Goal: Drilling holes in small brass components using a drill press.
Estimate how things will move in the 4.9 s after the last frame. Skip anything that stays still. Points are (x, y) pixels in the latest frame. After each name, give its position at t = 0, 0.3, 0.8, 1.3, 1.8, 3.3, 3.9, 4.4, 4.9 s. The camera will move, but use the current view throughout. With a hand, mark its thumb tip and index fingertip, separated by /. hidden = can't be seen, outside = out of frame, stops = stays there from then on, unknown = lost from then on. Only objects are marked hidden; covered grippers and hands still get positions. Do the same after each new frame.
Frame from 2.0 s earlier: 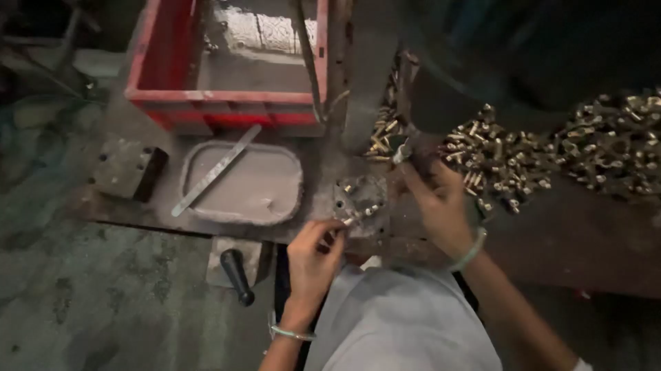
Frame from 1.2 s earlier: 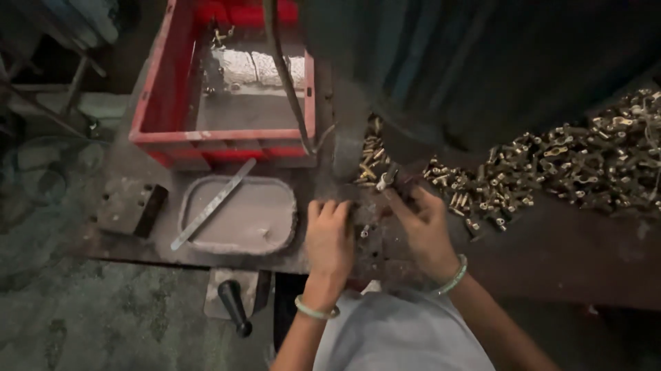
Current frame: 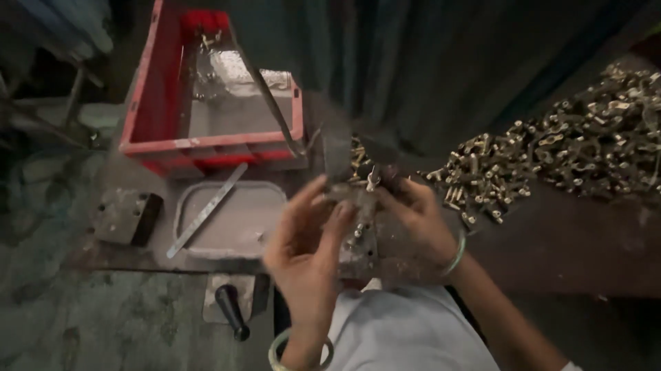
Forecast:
dark-handled gripping tool: (389, 180) (386, 206) (394, 226) (355, 226) (400, 189) (399, 172) (390, 183) stops
flat brass component: (372, 180) (367, 208) (380, 213) hidden hidden hidden hidden hidden hidden
flat brass component: (344, 194) hidden hidden hidden (388, 177) (382, 173) (371, 179) stops
left hand: (343, 213)/(323, 182) (346, 225)/(347, 208) (363, 229)/(356, 216) (261, 204)/(254, 191) (377, 193)/(372, 172) (369, 248)/(370, 223) (418, 250)/(421, 241) (261, 247)/(264, 234) (294, 246)/(295, 238)
right hand: (380, 196)/(373, 189) (376, 219)/(366, 202) (387, 237)/(384, 230) (361, 246)/(362, 233) (388, 197)/(383, 188) (389, 190)/(382, 180) (379, 193)/(373, 189) (372, 192)/(369, 187) (373, 191)/(368, 185)

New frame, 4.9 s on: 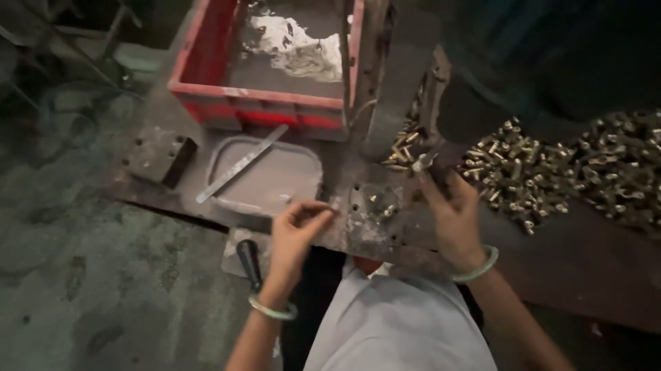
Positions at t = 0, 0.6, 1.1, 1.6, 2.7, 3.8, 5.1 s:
dark-handled gripping tool: (439, 171) (443, 171) (446, 173) (446, 171) (443, 173) (433, 186) (450, 162)
flat brass component: (386, 213) (386, 213) (394, 203) (379, 218) (400, 170) (417, 182) (422, 163)
small brass pin: (335, 211) (377, 224) hidden hidden hidden hidden hidden
left hand: (328, 217)/(329, 210) (385, 240)/(379, 229) (386, 201)/(383, 191) (382, 226)/(378, 208) (407, 183)/(379, 141) (419, 193)/(418, 171) (450, 248)/(446, 228)
right hand: (423, 178)/(418, 171) (427, 183)/(421, 180) (427, 182)/(422, 178) (430, 182)/(423, 180) (426, 190)/(418, 179) (419, 203)/(415, 196) (440, 179)/(431, 177)

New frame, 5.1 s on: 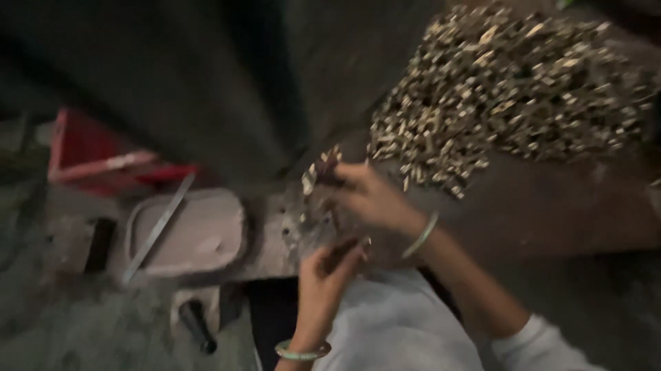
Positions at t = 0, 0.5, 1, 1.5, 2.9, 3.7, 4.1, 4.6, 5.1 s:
dark-handled gripping tool: (327, 173) (327, 175) (330, 187) (326, 185) (331, 171) (333, 177) (336, 187) (343, 203) (320, 231)
flat brass component: (309, 179) (309, 177) (310, 184) (309, 182) (313, 165) (314, 181) (317, 188) (323, 201) hidden
flat brass component: (362, 244) (303, 217) (295, 242) (295, 242) (295, 242) (286, 237) (261, 226) (278, 215) hidden
left hand: (360, 252)/(351, 234) (321, 240)/(315, 218) (362, 258)/(357, 239) (225, 258)/(223, 242) (297, 241)/(281, 234) (293, 250)/(280, 231) (269, 237)/(252, 211) (294, 231)/(289, 219) (269, 239)/(266, 226)
right hand: (321, 194)/(317, 193) (317, 196)/(310, 190) (318, 196)/(310, 188) (313, 194)/(308, 192) (321, 187)/(321, 187) (322, 198)/(317, 193) (326, 198)/(319, 194) (331, 215)/(334, 217) (338, 249)/(326, 242)

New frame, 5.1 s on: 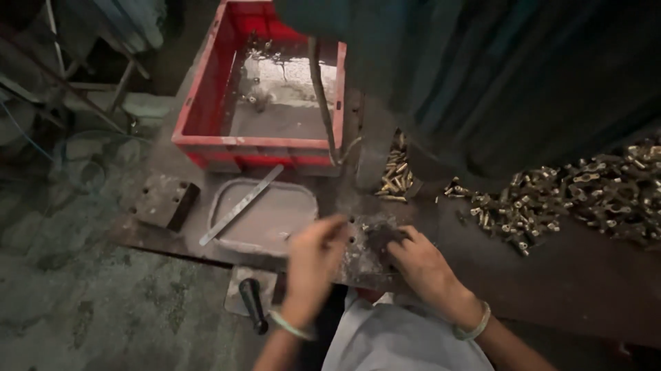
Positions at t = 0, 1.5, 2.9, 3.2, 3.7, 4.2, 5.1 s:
dark-handled gripping tool: (384, 240) (422, 190) (419, 201) stops
flat brass component: hidden (450, 181) (398, 197) (400, 195) (404, 194) (410, 195) (412, 194)
flat brass component: hidden (379, 234) (371, 244) (371, 244) (372, 241) (365, 242) (373, 254)
small brass pin: hidden hidden (333, 252) (358, 259) hidden hidden hidden
left hand: (347, 233)/(345, 220) (432, 246)/(427, 217) (325, 258)/(325, 249) (353, 273)/(351, 263) (361, 242)/(369, 221) (359, 246)/(357, 232) (369, 260)/(364, 240)
right hand: (397, 262)/(388, 251) (412, 200)/(404, 193) (404, 209)/(399, 202) (407, 208)/(402, 205) (404, 207)/(399, 205) (404, 207)/(399, 202) (403, 207)/(397, 199)

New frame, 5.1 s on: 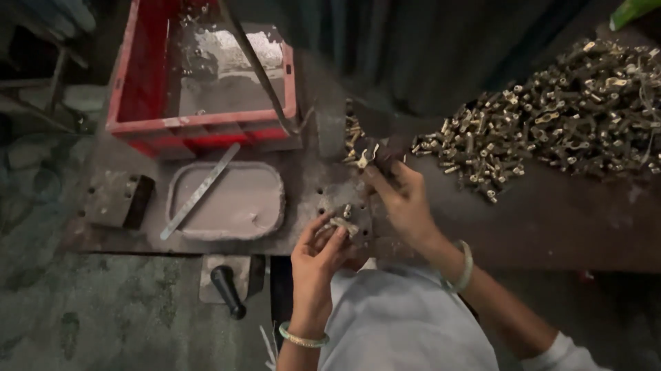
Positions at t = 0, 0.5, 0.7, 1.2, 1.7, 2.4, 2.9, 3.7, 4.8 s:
dark-handled gripping tool: (384, 162) (386, 162) (382, 165) (383, 185) (353, 211) (396, 162) (390, 155) (389, 157) (379, 167)
flat brass component: (367, 158) (369, 159) (365, 162) (366, 185) hidden hidden hidden hidden hidden
flat brass component: (344, 226) (342, 227) (335, 200) hidden hidden (374, 160) (370, 154) (371, 153) (364, 160)
flat brass component: hidden hidden hidden hidden hidden hidden hidden (355, 194) (335, 219)
left hand: (339, 232)/(333, 213) (339, 236)/(332, 216) (329, 213)/(317, 191) (331, 205)/(337, 179) (272, 195)/(265, 176) (348, 182)/(346, 167) (455, 163)/(460, 153) (358, 215)/(364, 191) (251, 228)/(253, 214)
right hand: (369, 174)/(362, 166) (372, 171)/(365, 165) (371, 175)/(365, 175) (374, 199)/(369, 193) (368, 232)/(359, 223) (384, 165)/(375, 163) (376, 170)/(368, 160) (376, 170)/(369, 168) (366, 173)/(360, 171)

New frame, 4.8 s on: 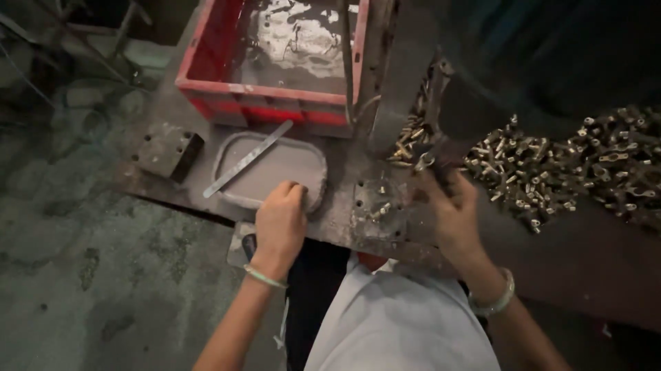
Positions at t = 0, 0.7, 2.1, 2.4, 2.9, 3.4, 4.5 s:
dark-handled gripping tool: (441, 171) (451, 168) (453, 162) (435, 197) (424, 209) (443, 201) (398, 213)
flat brass component: (426, 161) (433, 162) (431, 155) (416, 191) (407, 205) (425, 196) hidden
flat brass component: (383, 210) (383, 210) (413, 167) hidden hidden hidden hidden
left hand: (297, 203)/(302, 190) (362, 237)/(359, 228) (409, 180)/(390, 146) (384, 197)/(394, 172) (369, 204)/(383, 178) (377, 191)/(393, 165) (327, 165)/(325, 154)
right hand: (426, 174)/(419, 171) (430, 178)/(425, 172) (434, 178)/(426, 167) (424, 203)/(420, 193) (418, 208)/(415, 195) (436, 196)/(429, 185) (411, 248)/(406, 234)

